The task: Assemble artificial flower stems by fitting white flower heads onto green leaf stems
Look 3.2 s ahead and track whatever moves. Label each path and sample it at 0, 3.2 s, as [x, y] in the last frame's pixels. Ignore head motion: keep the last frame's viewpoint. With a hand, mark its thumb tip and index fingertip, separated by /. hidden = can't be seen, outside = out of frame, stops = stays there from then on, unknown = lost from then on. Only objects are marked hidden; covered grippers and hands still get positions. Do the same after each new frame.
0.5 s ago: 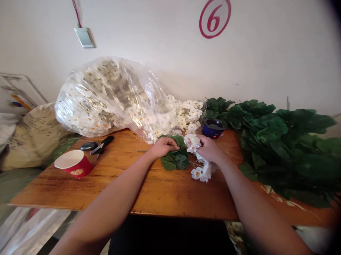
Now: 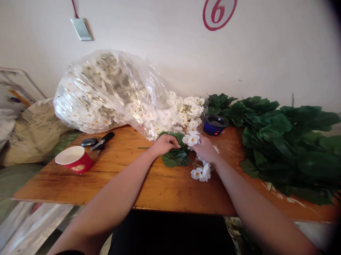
white flower bouquet with green leaves: [185, 151] [189, 65]
left hand: [181, 148]/[178, 148] [162, 121]/[160, 127]
right hand: [191, 144]/[186, 138] [181, 154]/[181, 160]

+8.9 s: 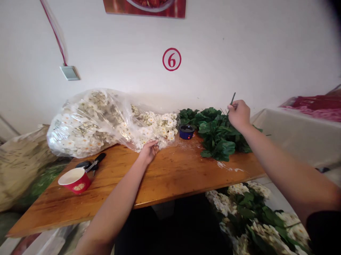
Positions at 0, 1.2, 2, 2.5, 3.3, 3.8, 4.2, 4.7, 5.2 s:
green leaf stem: [223, 131] [228, 120] [217, 111] [181, 155] [168, 159] stops
left hand: [158, 142]/[152, 144] [157, 140]/[153, 143] [157, 141]/[156, 141] [156, 139]/[155, 141] [157, 140]/[159, 140] [154, 142]/[157, 139] [155, 139]/[156, 140] [154, 141]/[158, 141] [160, 140]/[161, 143]
right hand: [229, 107]/[231, 105] [237, 101]/[238, 98] [225, 122]/[225, 116] [174, 176]/[172, 177] [161, 142]/[158, 141] [167, 129]/[167, 125] [165, 125]/[161, 124] [163, 137]/[159, 137] [165, 138]/[161, 139]

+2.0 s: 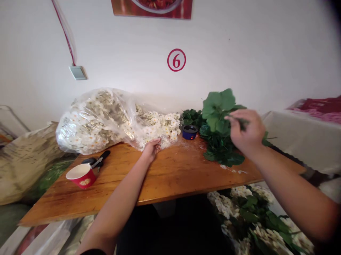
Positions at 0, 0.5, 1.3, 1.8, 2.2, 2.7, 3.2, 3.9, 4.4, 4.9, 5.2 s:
green leaf stem: [221, 112] [184, 155] [171, 158] stops
right hand: [229, 122]/[229, 117] [177, 175]/[174, 176] [165, 141]/[162, 140] [170, 128]/[170, 124] [168, 125]/[165, 124] [166, 136]/[163, 136] [168, 138]/[164, 138] [173, 137]/[168, 137] [171, 138]/[167, 138] [170, 138]/[165, 138] [175, 133]/[172, 132]

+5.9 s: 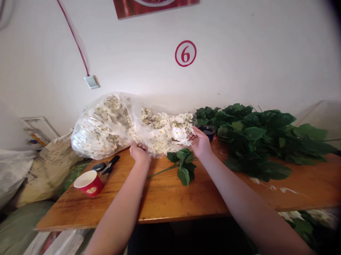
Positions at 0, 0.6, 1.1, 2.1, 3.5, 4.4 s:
green leaf stem: [182, 164] [182, 164] [182, 164] [182, 164] [192, 161] [182, 148]
white flower head cluster: [182, 135] [173, 148] [170, 149] [169, 151] [193, 127] [203, 125]
left hand: [131, 139]/[138, 145] [174, 151]/[175, 149] [175, 152]/[177, 145] [173, 152]/[175, 152] [188, 160]/[181, 158] [174, 151]/[174, 157]
right hand: [194, 131]/[194, 128] [177, 141]/[175, 138] [172, 150]/[171, 145] [175, 153]/[174, 155] [194, 129]/[195, 129] [206, 125]/[208, 125]

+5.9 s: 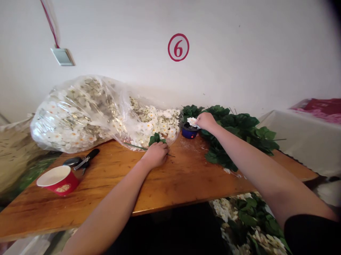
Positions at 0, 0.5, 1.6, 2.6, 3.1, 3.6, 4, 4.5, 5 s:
green leaf stem: [156, 143] [155, 145] [157, 162] [156, 164] [156, 165] [156, 166] [156, 165] [150, 159] [151, 160]
white flower head cluster: [192, 122] [193, 122] [179, 143] [178, 145] [174, 146] [174, 148] [173, 147] [170, 138] [163, 146]
left hand: [167, 155]/[167, 155] [169, 152]/[169, 154] [166, 152]/[165, 154] [166, 153]/[164, 154] [167, 154]/[166, 155] [168, 155]/[166, 155] [168, 155]/[166, 155] [160, 150]/[160, 150] [160, 154]/[156, 156]

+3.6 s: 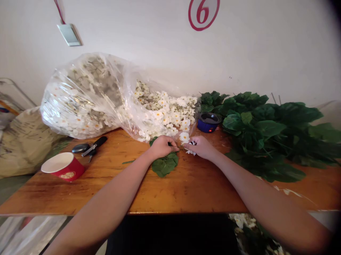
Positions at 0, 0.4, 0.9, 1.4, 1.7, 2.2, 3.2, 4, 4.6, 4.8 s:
green leaf stem: [164, 161] [163, 160] [156, 156] [157, 156] [159, 154] [162, 151] [164, 161] [164, 161] [162, 164] [158, 162]
white flower head cluster: [186, 142] [185, 141] [182, 130] [173, 139] [176, 128] [163, 119] hidden hidden [173, 137] [176, 139]
white flower head cluster: hidden hidden hidden hidden hidden [193, 121] [171, 138] [185, 128] [192, 119] [192, 118]
left hand: [178, 150]/[176, 149] [178, 149]/[176, 149] [168, 145]/[169, 145] [169, 149]/[164, 150] [167, 143]/[166, 143] [165, 136]/[161, 138] [170, 138]/[171, 131] [170, 134]/[171, 126] [174, 149]/[167, 149] [170, 150]/[168, 149]
right hand: [182, 145]/[187, 148] [182, 145]/[187, 148] [193, 132]/[188, 130] [171, 138]/[172, 136] [189, 120]/[186, 119] [197, 126]/[197, 120] [179, 132]/[178, 132] [188, 124]/[189, 124] [194, 120]/[196, 120] [196, 120]/[197, 119]

